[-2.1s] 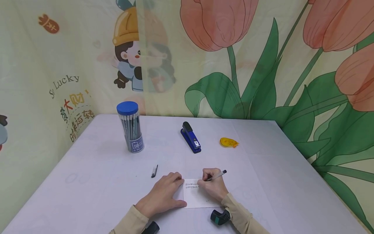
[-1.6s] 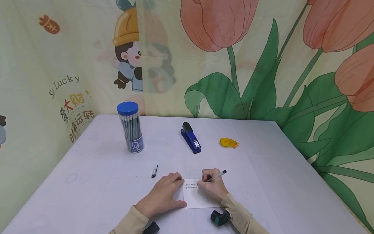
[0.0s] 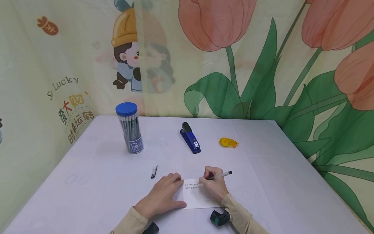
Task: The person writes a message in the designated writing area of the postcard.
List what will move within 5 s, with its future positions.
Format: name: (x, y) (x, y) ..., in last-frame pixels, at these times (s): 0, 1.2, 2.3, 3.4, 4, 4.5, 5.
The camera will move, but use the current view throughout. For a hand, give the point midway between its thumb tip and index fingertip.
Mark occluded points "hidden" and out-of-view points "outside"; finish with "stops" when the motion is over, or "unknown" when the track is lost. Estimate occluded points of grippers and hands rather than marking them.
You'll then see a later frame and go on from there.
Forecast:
clear pen cap with black clip: (154, 172) (154, 172) hidden (155, 171) (163, 169) (173, 170) (180, 174)
left hand: (184, 194) (177, 180) (163, 170) (151, 174) (160, 172) (170, 172) (177, 176)
right hand: (202, 181) (201, 175) (201, 175) (201, 176) (201, 175) (203, 173) (203, 172)

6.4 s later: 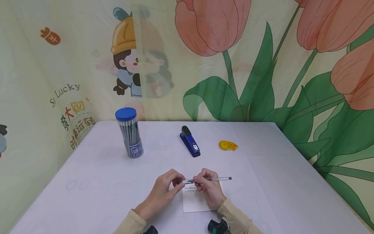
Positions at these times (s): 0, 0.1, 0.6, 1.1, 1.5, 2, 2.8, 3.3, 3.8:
clear pen with black grip: (210, 179) (210, 180) (208, 181) (207, 182) (206, 182) (204, 181) (201, 174) (199, 173) (197, 172)

